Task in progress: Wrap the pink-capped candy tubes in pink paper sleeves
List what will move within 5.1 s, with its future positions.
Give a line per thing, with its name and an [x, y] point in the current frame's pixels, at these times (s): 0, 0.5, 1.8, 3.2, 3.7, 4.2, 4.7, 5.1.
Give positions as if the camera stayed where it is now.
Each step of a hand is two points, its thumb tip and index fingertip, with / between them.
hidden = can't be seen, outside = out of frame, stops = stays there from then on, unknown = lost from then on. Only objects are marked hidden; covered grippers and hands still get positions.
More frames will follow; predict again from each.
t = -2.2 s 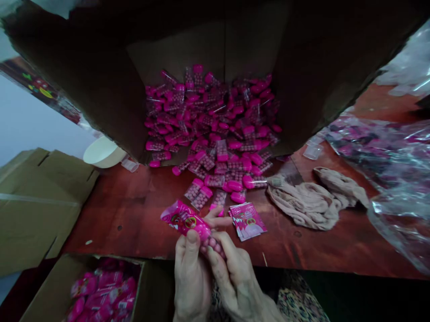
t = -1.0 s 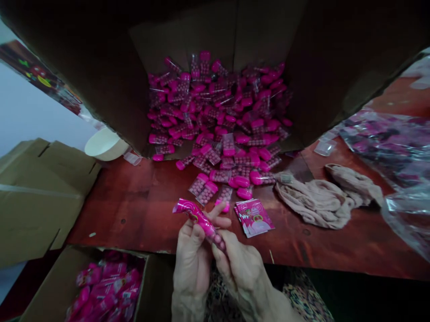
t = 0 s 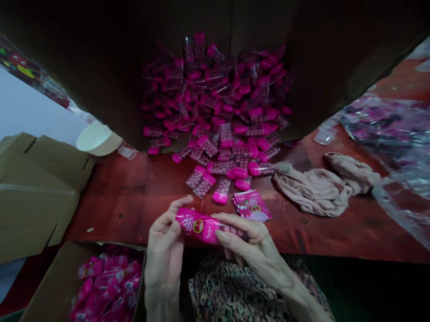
pink-capped candy tube: [222, 233] [226, 224] [219, 231] [213, 226] [198, 222] [200, 234] [208, 234] [205, 236]
pink printed sleeve: [197, 224] [201, 213] [194, 212] [196, 205] [184, 202] [200, 208] [210, 210] [219, 220]
left hand: [184, 216]/[188, 217] [194, 219]/[197, 206] [206, 227]/[209, 217] [198, 216]/[207, 219] [190, 218]/[200, 211] [201, 226]/[205, 215] [211, 227]/[213, 218] [225, 236]/[213, 229]
right hand: [218, 230]/[208, 218] [223, 228]/[218, 204] [213, 232]/[215, 245] [220, 219]/[212, 234] [200, 227]/[196, 233] [202, 248]/[201, 207] [208, 248]/[210, 216] [225, 241]/[219, 206]

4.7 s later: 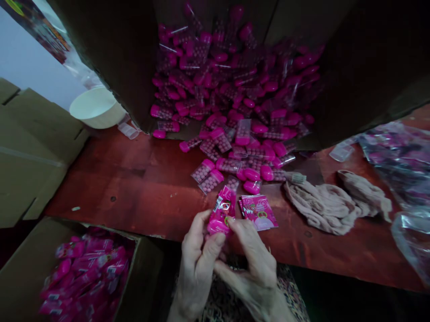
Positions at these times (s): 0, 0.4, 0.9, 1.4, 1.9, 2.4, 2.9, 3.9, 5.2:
pink-capped candy tube: [217, 236] [212, 237] [218, 240] [224, 223] [249, 229] [230, 222] [228, 225] [259, 228] [287, 196]
pink printed sleeve: [222, 210] [231, 222] [248, 229] [241, 209] [253, 199] [222, 195] [211, 207] [229, 205] [229, 217]
left hand: [222, 229]/[222, 218] [234, 240]/[221, 230] [220, 241]/[220, 241] [220, 225]/[221, 223] [249, 248]/[244, 224] [222, 202]/[225, 207] [219, 204]/[224, 206] [238, 218]/[221, 195] [227, 212]/[223, 209]
right hand: [213, 250]/[226, 218] [243, 250]/[231, 207] [229, 239]/[227, 236] [232, 231]/[225, 215] [253, 218]/[244, 225] [226, 228]/[215, 228] [224, 226]/[219, 237] [245, 229]/[248, 216] [275, 213]/[273, 207]

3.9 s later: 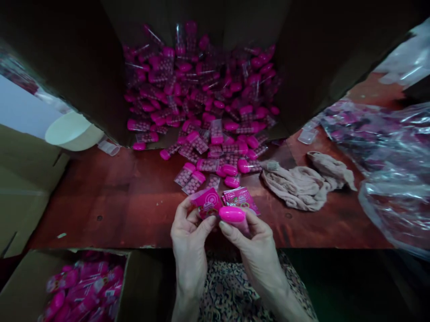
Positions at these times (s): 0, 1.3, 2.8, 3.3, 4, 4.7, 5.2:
pink-capped candy tube: [233, 218] [262, 185] stops
pink printed sleeve: [206, 202] [208, 214] [196, 224] [181, 215] [197, 222] [209, 224] [216, 218]
pink-capped candy tube: [214, 182] [214, 182] [214, 182] [206, 190] [224, 226] [229, 232] [237, 231]
left hand: [215, 213]/[199, 195] [205, 210]/[203, 208] [195, 220]/[193, 221] [177, 210]/[176, 211] [197, 215]/[204, 212] [210, 214]/[217, 217] [217, 211]/[218, 219]
right hand: [221, 221]/[225, 210] [249, 202]/[247, 197] [237, 201]/[218, 195] [215, 198]/[201, 195] [223, 223]/[211, 221] [225, 235]/[214, 219] [235, 220]/[225, 217]

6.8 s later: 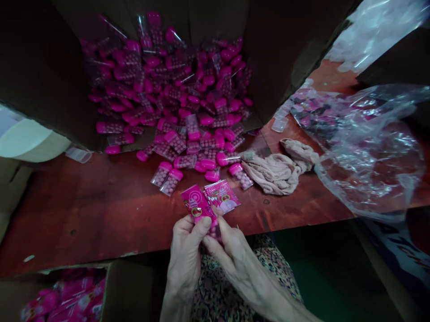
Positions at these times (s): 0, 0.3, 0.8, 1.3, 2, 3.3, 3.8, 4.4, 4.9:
pink printed sleeve: [198, 204] [185, 202] [188, 198] [187, 194] [185, 205] [187, 206] [178, 216] hidden hidden
pink-capped candy tube: [212, 227] [205, 224] [204, 220] [203, 216] [202, 224] [198, 223] [188, 227] hidden hidden
pink printed sleeve: [222, 196] [222, 196] [222, 196] [222, 196] [222, 196] [222, 196] [222, 196] [220, 197] [214, 200]
left hand: [212, 214]/[214, 214] [195, 207]/[203, 209] [196, 211]/[205, 209] [192, 209]/[207, 204] [189, 219]/[202, 219] [187, 214]/[206, 208] [174, 220]/[191, 218] [133, 247]/[139, 238] [215, 201]/[216, 197]
right hand: [215, 257]/[202, 232] [201, 240]/[197, 234] [208, 235]/[201, 220] [206, 228]/[200, 225] [203, 238]/[194, 232] [198, 239]/[193, 231] [197, 235]/[196, 243] [228, 196]/[226, 197] [219, 212]/[219, 200]

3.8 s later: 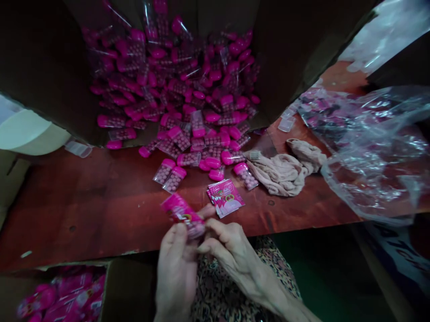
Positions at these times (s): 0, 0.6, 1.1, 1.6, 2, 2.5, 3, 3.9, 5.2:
pink-capped candy tube: [246, 175] [246, 175] [246, 175] [246, 175] [246, 175] [246, 175] [246, 175] [248, 185] [231, 210]
pink printed sleeve: [226, 198] [225, 197] [220, 200] [213, 212] [210, 211] [203, 207] [208, 205] [193, 197] [208, 190]
left hand: [179, 220]/[196, 218] [136, 247]/[142, 237] [222, 201]/[222, 197] [218, 207]/[213, 205] [215, 209]/[209, 206] [204, 199]/[199, 199] [205, 199]/[204, 201] [186, 192]/[187, 191] [217, 197]/[219, 196]
right hand: [202, 235]/[201, 244] [234, 196]/[231, 197] [225, 213]/[226, 200] [222, 216]/[219, 231] [219, 214]/[215, 226] [241, 192]/[236, 207] [222, 200]/[224, 216] [245, 187]/[248, 181] [227, 216]/[229, 205]

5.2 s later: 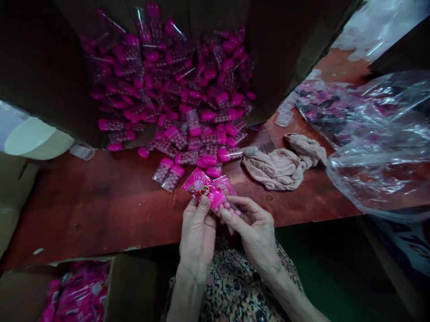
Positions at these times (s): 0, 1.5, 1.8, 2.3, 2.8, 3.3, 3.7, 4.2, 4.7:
pink-capped candy tube: [225, 205] [221, 208] [214, 210] [213, 214] [209, 213] [207, 218] [216, 230] [238, 247] [237, 254]
pink printed sleeve: [202, 187] [201, 189] [197, 188] [198, 190] [190, 189] [185, 197] [188, 199] [217, 217] [216, 234]
left hand: [210, 192]/[213, 192] [211, 208]/[218, 207] [204, 204]/[210, 201] [201, 203]/[210, 201] [197, 198]/[212, 196] [198, 207]/[215, 205] [209, 214]/[218, 208] [205, 232]/[195, 203] [210, 219]/[209, 220]
right hand: [221, 211]/[224, 200] [217, 213]/[220, 202] [212, 217]/[218, 191] [208, 220]/[211, 205] [210, 224]/[202, 221] [208, 232]/[199, 217] [212, 242]/[207, 217] [222, 255]/[221, 210] [224, 274]/[213, 217]

